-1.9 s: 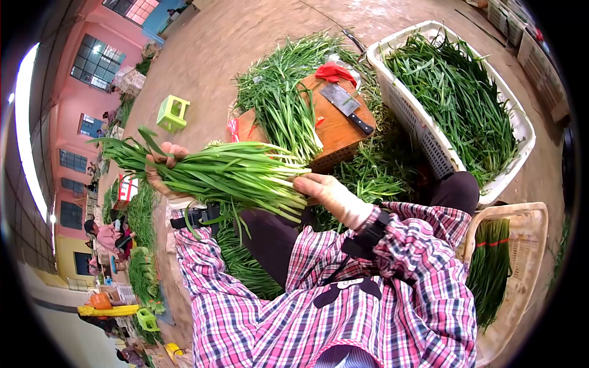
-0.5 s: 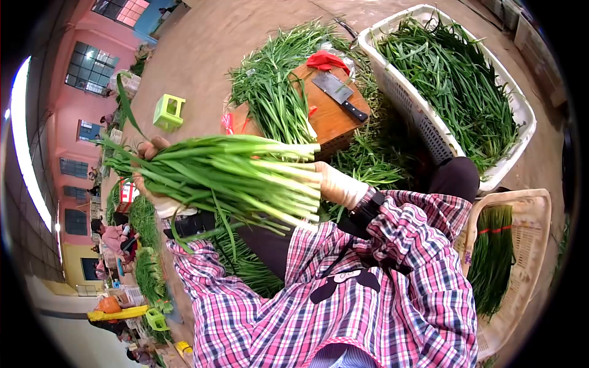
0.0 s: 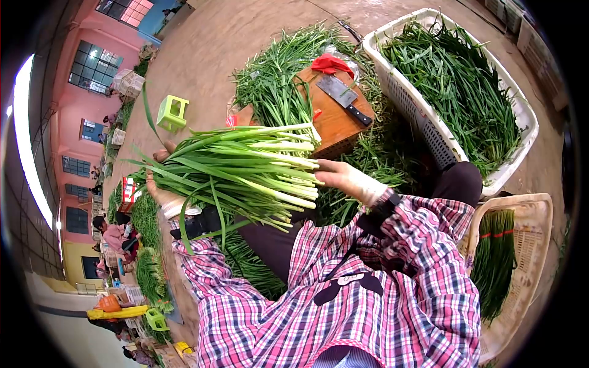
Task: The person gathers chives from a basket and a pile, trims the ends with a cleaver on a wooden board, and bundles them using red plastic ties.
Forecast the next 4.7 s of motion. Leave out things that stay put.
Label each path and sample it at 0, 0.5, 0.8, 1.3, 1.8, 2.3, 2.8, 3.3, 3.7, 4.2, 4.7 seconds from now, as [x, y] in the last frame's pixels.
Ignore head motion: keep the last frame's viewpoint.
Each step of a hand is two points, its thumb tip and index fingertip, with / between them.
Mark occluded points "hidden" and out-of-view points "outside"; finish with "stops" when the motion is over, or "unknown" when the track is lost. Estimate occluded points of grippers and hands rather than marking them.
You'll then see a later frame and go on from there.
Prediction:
bunch of green chives: [230, 171] [237, 169] [235, 172] [234, 174] [240, 185] [232, 196] [221, 193] [239, 184] [230, 168] [233, 153] [231, 141]
left hand: [150, 166]/[159, 158] [153, 165]/[164, 158] [156, 167]/[167, 161] [158, 172]/[166, 167] [158, 169]/[168, 167] [145, 183]/[152, 184] [132, 184]/[140, 186] [155, 165]/[165, 165] [148, 165]/[157, 159] [150, 146]/[160, 136] [154, 129]/[165, 123]
right hand: [315, 179]/[309, 162] [295, 162]/[284, 152] [295, 180]/[279, 164] [342, 193]/[339, 175] [289, 178]/[277, 165] [295, 180]/[281, 174] [366, 212]/[364, 204] [290, 167]/[279, 160] [341, 182]/[341, 177] [297, 175]/[292, 165] [302, 199]/[297, 183]

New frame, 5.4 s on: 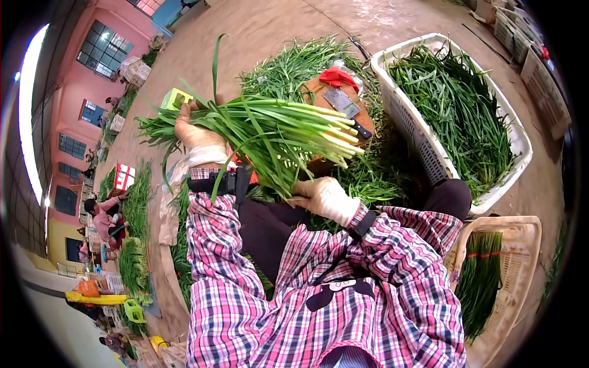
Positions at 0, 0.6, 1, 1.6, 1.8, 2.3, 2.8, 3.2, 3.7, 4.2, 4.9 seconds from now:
bunch of green chives: [253, 132] [245, 142] [246, 142] [247, 140] [225, 154] [198, 171] [207, 156] [298, 140] [269, 133] [264, 141] [250, 158]
left hand: [184, 106]/[191, 105] [172, 121]/[179, 119] [172, 119]/[182, 118] [182, 110]/[189, 109] [156, 133]/[161, 131] [135, 159]/[142, 159] [189, 132]/[201, 135] [316, 154]/[317, 144] [290, 151]/[291, 147] [280, 158]/[283, 151] [268, 163]/[268, 154]
right hand: [294, 202]/[295, 191] [316, 179]/[313, 168] [310, 168]/[308, 179] [325, 157]/[316, 153] [338, 183]/[336, 182] [350, 205]/[349, 198] [380, 163]/[382, 165] [366, 150]/[363, 146] [383, 127]/[379, 128] [378, 164]/[379, 140] [356, 168]/[355, 172]

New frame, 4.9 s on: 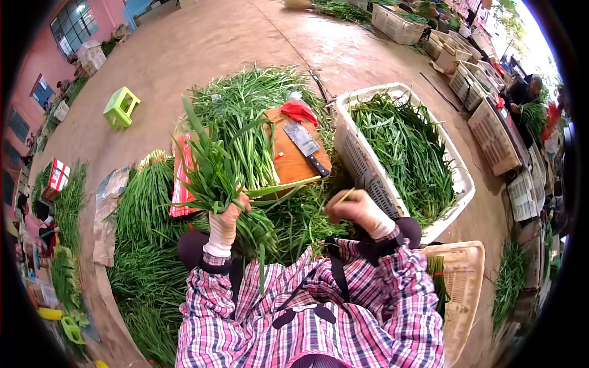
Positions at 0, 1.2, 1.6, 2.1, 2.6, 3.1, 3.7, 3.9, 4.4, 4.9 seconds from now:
bunch of green chives: [224, 189] [196, 217] [202, 210] [283, 145] [287, 164] [231, 203] [200, 212] [187, 207] [199, 212] [205, 220]
left hand: [244, 197]/[243, 187] [173, 203]/[177, 201] [188, 188]/[192, 187] [313, 170]/[302, 156] [297, 174]/[299, 158] [213, 165]/[228, 167] [139, 181]/[150, 187] [126, 192]/[135, 192] [140, 195]/[149, 191] [162, 195]/[176, 188]
right hand: [334, 208]/[331, 212] [272, 175]/[276, 163] [268, 247]/[266, 197] [269, 197]/[278, 169] [291, 203]/[277, 190] [289, 237]/[283, 219] [340, 229]/[341, 227] [349, 236]/[349, 222] [262, 220]/[271, 206] [257, 225]/[257, 221]

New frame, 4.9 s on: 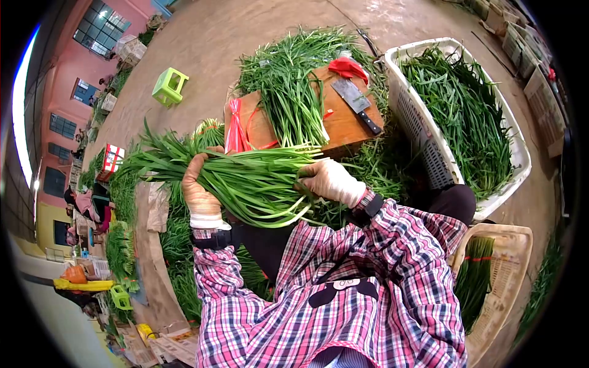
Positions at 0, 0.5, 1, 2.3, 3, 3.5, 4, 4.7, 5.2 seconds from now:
bunch of green chives: [241, 179] [239, 167] [243, 169] [237, 175] [239, 176] [239, 175] [242, 176] [243, 177] [235, 179]
left hand: [196, 157]/[210, 149] [173, 170]/[182, 162] [186, 160]/[195, 155] [166, 172]/[178, 167] [169, 178]/[180, 171] [164, 175]/[178, 168] [171, 170]/[182, 163] stops
right hand: [297, 184]/[299, 181] [368, 214]/[370, 206] [294, 180]/[296, 162] [351, 196]/[352, 175] [362, 178]/[360, 158] [364, 181]/[366, 176] [316, 175]/[310, 172] [325, 180]/[323, 172] [373, 196]/[372, 193]

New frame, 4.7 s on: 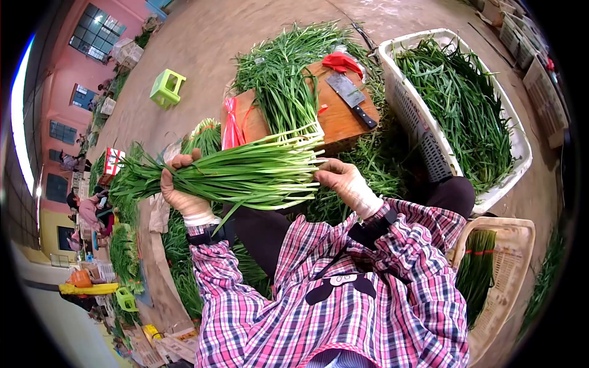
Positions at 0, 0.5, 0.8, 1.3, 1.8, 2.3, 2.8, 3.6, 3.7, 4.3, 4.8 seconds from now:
bunch of green chives: [235, 175] [227, 177] [226, 175] [238, 174] [238, 174] [245, 175] [242, 173] [248, 170] [245, 165] [251, 159] [246, 158]
left hand: [165, 169]/[175, 164] [162, 172]/[172, 165] [161, 173]/[172, 165] [168, 171]/[181, 164] [169, 171]/[180, 166] [187, 170]/[194, 163] [179, 169]/[188, 165] [174, 166]/[188, 160] [178, 166]/[191, 158] [186, 169]/[194, 161] [179, 163]/[192, 150]
right hand: [318, 175]/[316, 167] [369, 191]/[368, 187] [324, 190]/[323, 182] [318, 183]/[315, 187] [337, 177]/[332, 159] [298, 172]/[296, 178] [382, 195]/[370, 202] [328, 176]/[324, 158] [341, 163]/[338, 166] [326, 177]/[315, 174] [324, 214]/[320, 224]

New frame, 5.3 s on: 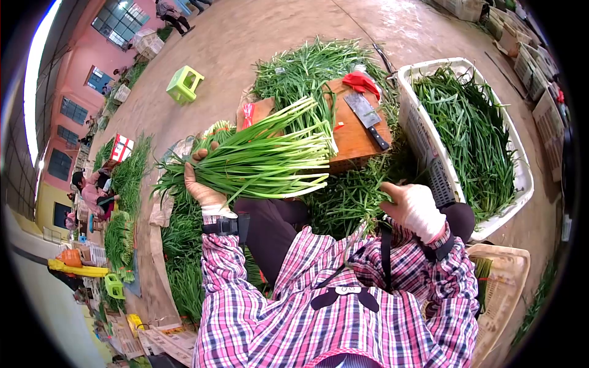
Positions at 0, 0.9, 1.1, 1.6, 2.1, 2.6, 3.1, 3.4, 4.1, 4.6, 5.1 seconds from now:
bunch of green chives: [250, 163] [254, 173] [260, 180] [272, 179] [266, 179] [270, 187] [273, 186] [266, 187] [271, 181] [279, 183] [272, 179]
left hand: [186, 164]/[199, 155] [193, 174]/[203, 168] [194, 172]/[203, 169] [205, 167]/[214, 168] [201, 165]/[210, 166] [201, 164]/[211, 167] [206, 179]/[214, 177] [198, 176]/[207, 175] [200, 171]/[210, 171] [205, 160]/[217, 162] [200, 167]/[211, 165]
right hand: [384, 205]/[388, 194] [308, 223]/[311, 215] [324, 198]/[317, 191] [317, 190]/[308, 193] [398, 217]/[393, 201] [324, 184]/[322, 181] [352, 185]/[343, 181] [372, 209]/[369, 190] [359, 184]/[347, 183] [330, 194]/[319, 188] [354, 202]/[340, 207]

